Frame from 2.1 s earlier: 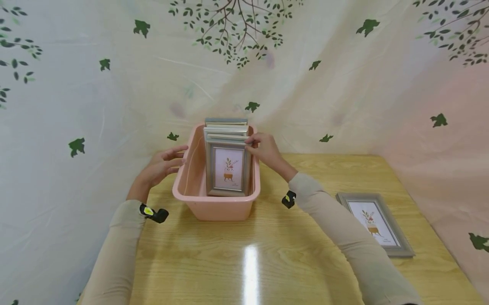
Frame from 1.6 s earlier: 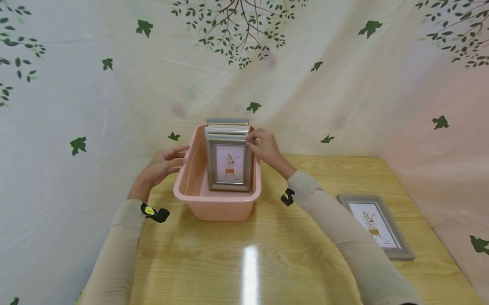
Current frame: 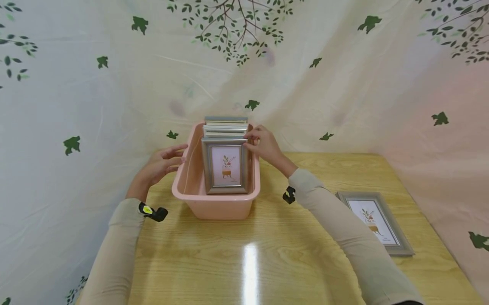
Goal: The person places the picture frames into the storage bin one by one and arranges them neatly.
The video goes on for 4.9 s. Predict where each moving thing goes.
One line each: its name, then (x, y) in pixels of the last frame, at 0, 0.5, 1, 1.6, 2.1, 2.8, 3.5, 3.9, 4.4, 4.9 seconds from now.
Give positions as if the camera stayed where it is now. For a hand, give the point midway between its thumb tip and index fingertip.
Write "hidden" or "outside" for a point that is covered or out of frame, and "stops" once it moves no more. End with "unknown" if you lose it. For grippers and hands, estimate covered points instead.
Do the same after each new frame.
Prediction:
right hand: (245, 141) (245, 142) (247, 142) (264, 144) (299, 155) (343, 185) (359, 196) (361, 198) (361, 198) (355, 195)

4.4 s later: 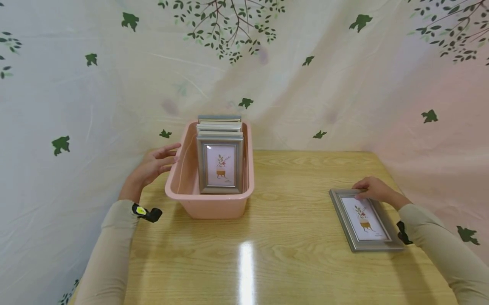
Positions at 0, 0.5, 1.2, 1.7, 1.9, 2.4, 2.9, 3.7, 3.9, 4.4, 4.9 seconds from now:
silver picture frame with plant print: (364, 219) (358, 218) (329, 205) (320, 198) (319, 197) (318, 195) (315, 188) (313, 187) (312, 186) (309, 182) (304, 174)
right hand: (353, 194) (347, 192) (332, 178) (323, 169) (325, 168) (327, 165) (327, 157) (323, 155) (321, 155) (319, 151) (319, 145)

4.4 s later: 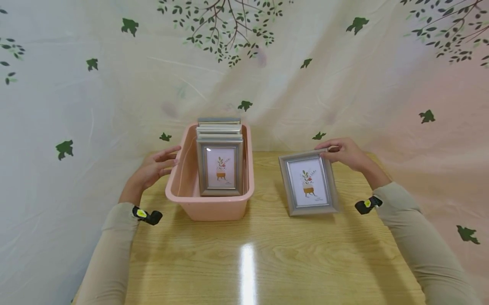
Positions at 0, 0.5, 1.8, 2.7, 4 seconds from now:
silver picture frame with plant print: (308, 183) (303, 175) (297, 162) (290, 153) (284, 137)
right hand: (319, 152) (318, 146) (316, 134) (310, 124) (306, 102)

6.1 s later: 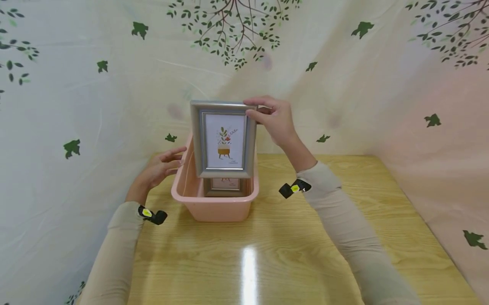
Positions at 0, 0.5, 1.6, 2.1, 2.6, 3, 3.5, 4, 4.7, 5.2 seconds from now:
silver picture frame with plant print: (225, 141) (226, 146) (226, 155) (226, 160) (227, 164) (227, 166) (227, 169) (226, 172) (224, 177) (225, 175)
right hand: (247, 108) (248, 115) (245, 128) (245, 134) (245, 139) (244, 141) (244, 146) (242, 150) (239, 156) (240, 154)

